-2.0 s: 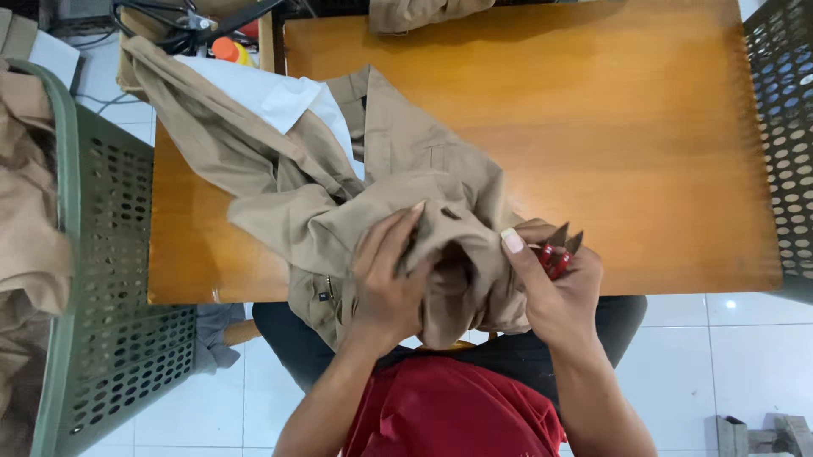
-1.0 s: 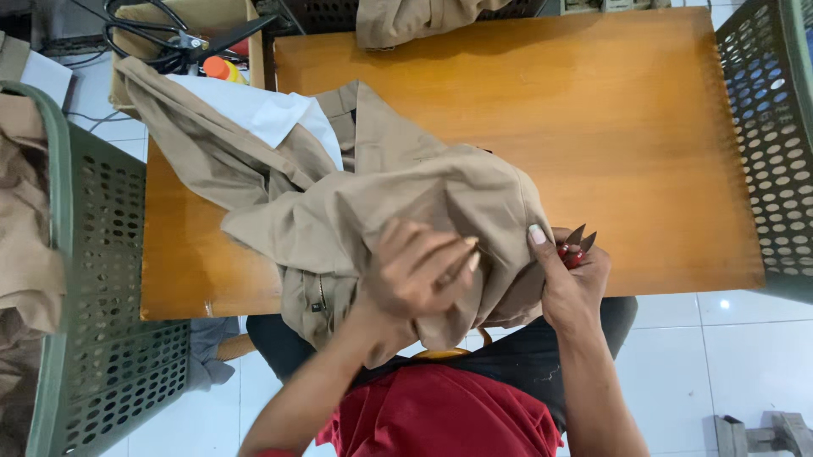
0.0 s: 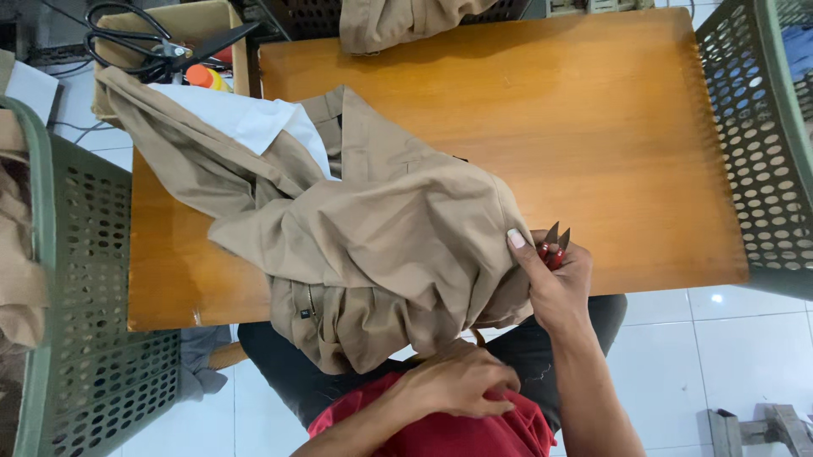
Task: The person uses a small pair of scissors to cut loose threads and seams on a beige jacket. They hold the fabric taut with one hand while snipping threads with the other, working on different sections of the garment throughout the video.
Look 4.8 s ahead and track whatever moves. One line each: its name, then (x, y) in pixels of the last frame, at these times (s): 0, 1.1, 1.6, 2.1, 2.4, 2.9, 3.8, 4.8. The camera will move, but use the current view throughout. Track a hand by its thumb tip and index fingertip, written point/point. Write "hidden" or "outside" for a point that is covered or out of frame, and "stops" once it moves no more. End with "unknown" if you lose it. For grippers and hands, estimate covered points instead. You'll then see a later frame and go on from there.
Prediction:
beige garment with white lining: (362, 216) (379, 208) (373, 211) (359, 180) (352, 191) (356, 192) (359, 198) (364, 199)
small red thread snips: (553, 249) (493, 331) (521, 250) (558, 147) (592, 112) (620, 84) (610, 87) (603, 90)
left hand: (508, 405)/(511, 389) (415, 174)/(415, 176) (289, 63)/(291, 68) (433, 220)/(399, 220) (438, 290)/(389, 277) (384, 245)/(353, 230) (428, 286)/(427, 279) (529, 361)/(524, 366)
right hand: (514, 236)/(518, 258) (463, 305)/(482, 291) (548, 263)/(547, 275) (499, 149)/(505, 165) (527, 107)/(544, 143) (565, 74)/(584, 107) (553, 75)/(578, 118) (548, 79)/(579, 124)

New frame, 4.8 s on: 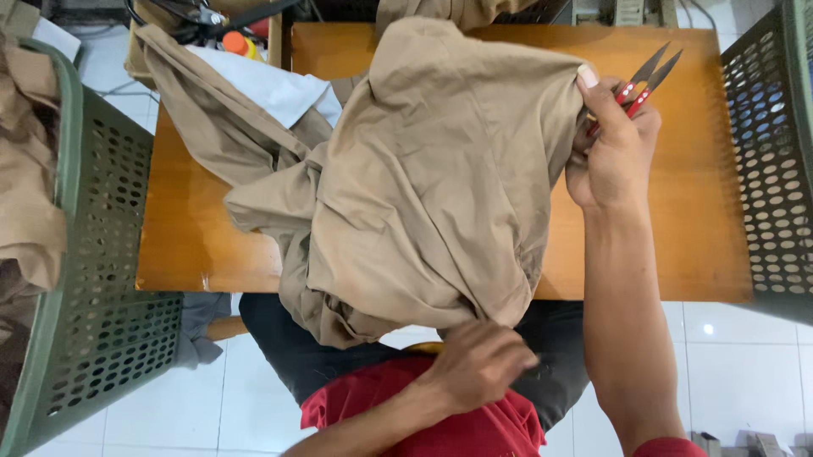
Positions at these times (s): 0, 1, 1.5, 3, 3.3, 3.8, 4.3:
beige garment with white lining: (387, 178) (387, 163) (385, 131) (363, 140) (357, 146) (361, 155) (359, 156)
small red thread snips: (638, 91) (638, 83) (643, 13) (523, 245) (495, 288) (538, 253) (548, 244)
left hand: (533, 354)/(527, 359) (460, 255)/(400, 234) (386, 150)/(374, 154) (428, 262)/(432, 253) (427, 239)/(442, 232) (420, 247)/(432, 263) (434, 256)/(432, 268)
right hand: (584, 76)/(610, 123) (584, 66)/(601, 113) outside/(591, 11) (491, 233)/(483, 223) (466, 263)/(467, 260) (499, 260)/(499, 269) (505, 260)/(510, 264)

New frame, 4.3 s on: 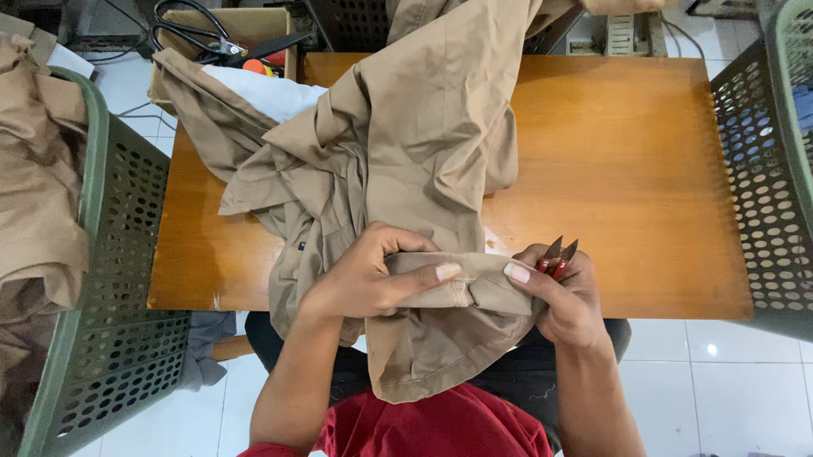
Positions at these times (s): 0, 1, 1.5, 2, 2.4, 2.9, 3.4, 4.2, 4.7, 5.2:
small red thread snips: (555, 261) (526, 346) (529, 320) (522, 305) (551, 314) (539, 334) (533, 339) (537, 341) (559, 334) (525, 412)
left hand: (449, 272)/(446, 284) (479, 267)/(472, 295) (491, 292)/(481, 292) (481, 288)/(482, 270) (480, 305)/(480, 293) (499, 326)/(494, 310) (501, 323)/(503, 313) (501, 327)/(501, 315) (517, 331)/(505, 309) (441, 219)/(442, 206)
right hand: (514, 277)/(519, 280) (503, 290)/(497, 288) (503, 274)/(500, 280) (497, 269)/(493, 274) (533, 324)/(532, 269) (545, 339)/(550, 321) (542, 345)/(544, 333) (546, 344)/(552, 334) (512, 323)/(526, 292) (495, 417)/(485, 421)

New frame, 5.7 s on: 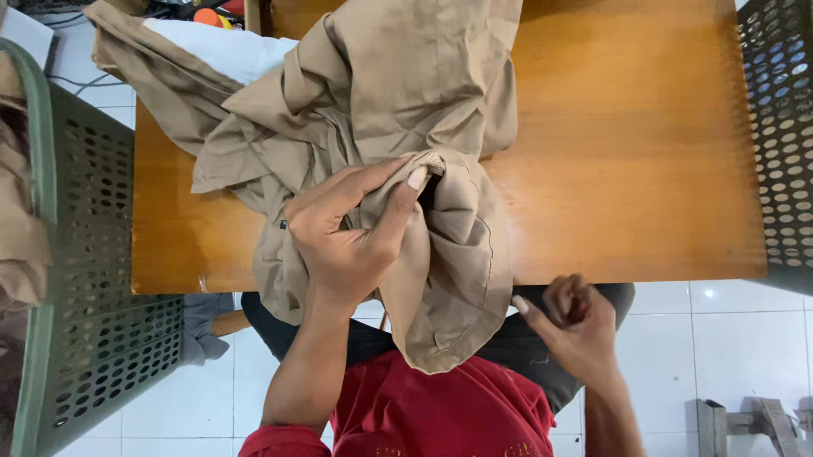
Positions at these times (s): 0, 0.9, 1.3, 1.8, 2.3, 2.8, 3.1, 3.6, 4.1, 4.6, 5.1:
beige garment with white lining: (368, 142) (370, 149) (370, 124) (416, 156) (451, 156) (403, 148) (394, 148) (384, 154) (370, 147) stops
small red thread snips: (574, 308) (629, 240) (630, 218) (643, 234) (673, 253) (671, 271) (655, 278) (647, 273) (641, 276) (635, 280) (634, 277)
left hand: (411, 176)/(404, 166) (339, 216)/(347, 104) (475, 189)/(483, 185) (452, 28)/(435, 64) (462, 143)/(432, 126) (490, 302)/(478, 322) (473, 306)/(472, 315) (417, 270)/(410, 256) (427, 296)/(416, 300) (397, 240)/(379, 210) (407, 239)/(388, 270)
right hand: (518, 299)/(574, 314) (553, 233)/(598, 259) (525, 227)/(603, 238) (551, 233)/(631, 256) (582, 238)/(632, 268) (607, 239)/(639, 282) (594, 247)/(623, 289) (592, 243)/(620, 289) (597, 250)/(620, 290) (571, 261)/(613, 297) (560, 259)/(611, 294)

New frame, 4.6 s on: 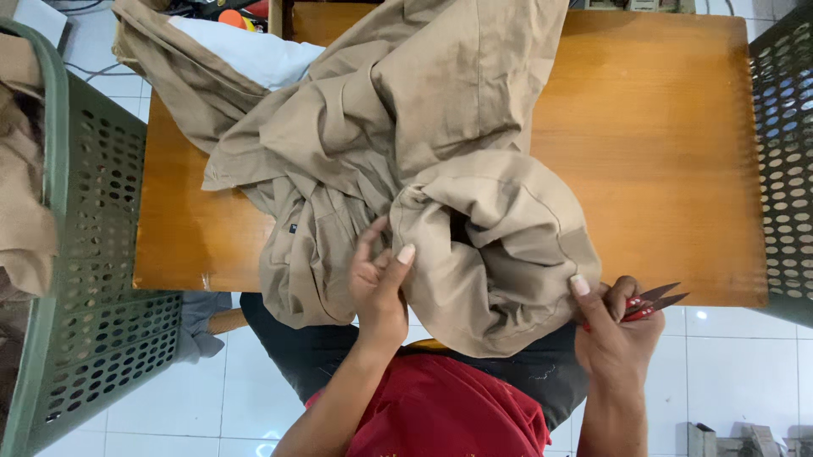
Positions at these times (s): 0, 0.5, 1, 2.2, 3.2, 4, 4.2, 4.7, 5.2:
small red thread snips: (643, 306) (642, 302) (658, 338) (555, 327) (714, 172) (655, 198) (661, 216) (543, 268) (537, 269)
left hand: (408, 251)/(389, 220) (419, 251)/(399, 282) (328, 206)/(323, 200) (454, 201)/(458, 228) (506, 335)/(502, 334) (472, 266)/(460, 236) (480, 267)/(453, 257) (435, 308)/(434, 301) (421, 313)/(427, 299)
right hand: (579, 282)/(620, 321) (568, 280)/(618, 318) (600, 287)/(625, 340) (494, 327)/(531, 311) (674, 146)/(686, 171) (621, 178)/(624, 183) (624, 199)/(654, 187) (499, 255)/(497, 235) (492, 258)/(491, 252)

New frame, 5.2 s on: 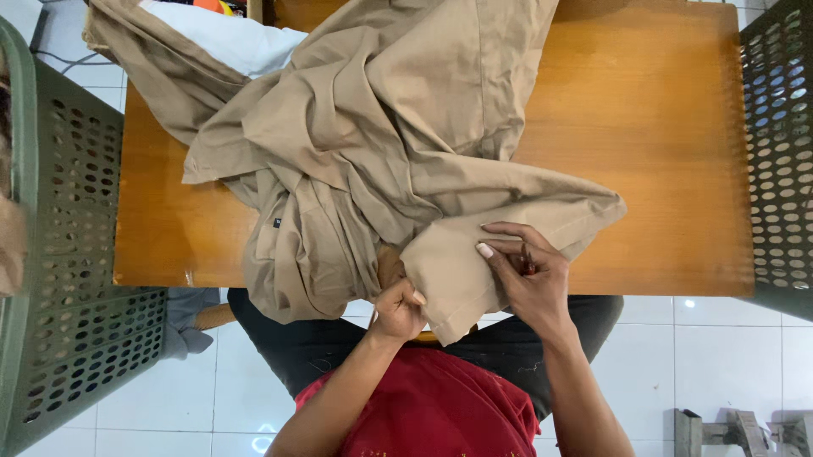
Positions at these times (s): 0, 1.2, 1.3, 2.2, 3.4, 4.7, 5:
small red thread snips: (527, 260) (538, 256) (548, 268) (577, 323) (752, 323) (450, 303) (515, 314)
left hand: (412, 305)/(418, 291) (442, 304)/(452, 286) (450, 297)/(458, 282) (500, 284)/(505, 280) (388, 198)/(355, 223) (421, 193)/(402, 216) (418, 190)/(402, 216)
right hand: (482, 250)/(481, 243) (492, 248)/(492, 243) (502, 249)/(502, 247) (532, 286)/(539, 291) (733, 271)/(728, 277) (439, 245)/(426, 246) (472, 285)/(467, 282)

